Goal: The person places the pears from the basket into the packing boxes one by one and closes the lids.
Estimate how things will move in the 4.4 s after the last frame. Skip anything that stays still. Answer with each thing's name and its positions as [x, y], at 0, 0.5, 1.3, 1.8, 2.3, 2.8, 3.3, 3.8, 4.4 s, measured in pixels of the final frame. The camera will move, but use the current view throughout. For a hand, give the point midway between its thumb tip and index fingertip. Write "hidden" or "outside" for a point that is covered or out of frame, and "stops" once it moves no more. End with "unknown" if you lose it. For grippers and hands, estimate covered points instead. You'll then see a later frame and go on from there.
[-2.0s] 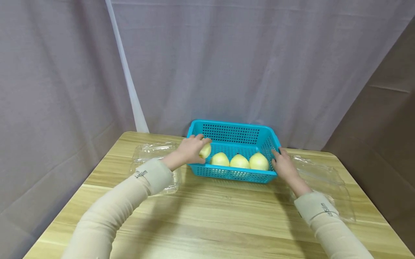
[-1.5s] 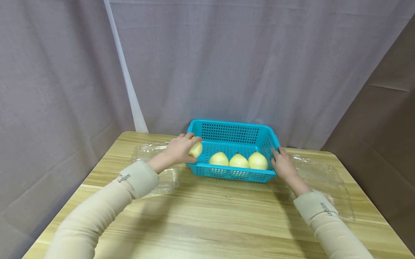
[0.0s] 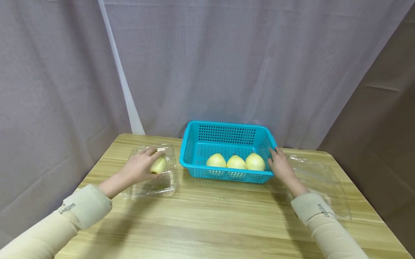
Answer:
pale yellow pear: [156, 164] [149, 174] [146, 180] stops
left hand: [171, 164] [162, 175] [158, 181] [156, 182] [158, 182] [159, 178] [160, 180] [162, 179] [165, 174]

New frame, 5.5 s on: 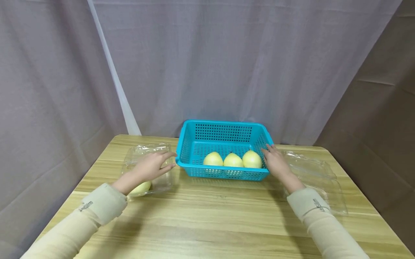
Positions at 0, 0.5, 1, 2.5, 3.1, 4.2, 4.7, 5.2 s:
left hand: [183, 159] [204, 157] [218, 152] [230, 152] [232, 158] [228, 157] [226, 157] [226, 154]

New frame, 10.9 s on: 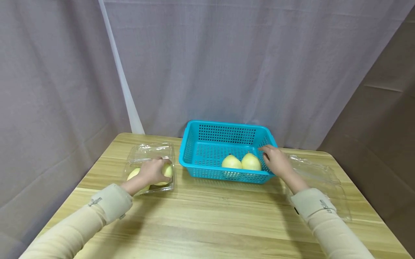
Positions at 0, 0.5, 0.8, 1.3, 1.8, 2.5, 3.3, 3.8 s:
left hand: [178, 172] [179, 172] [178, 167] [171, 161] [161, 156] [135, 152] [138, 159] [138, 152]
right hand: [268, 151] [268, 152] [264, 151] [247, 150] [227, 158] [200, 180] [185, 184] [184, 184]

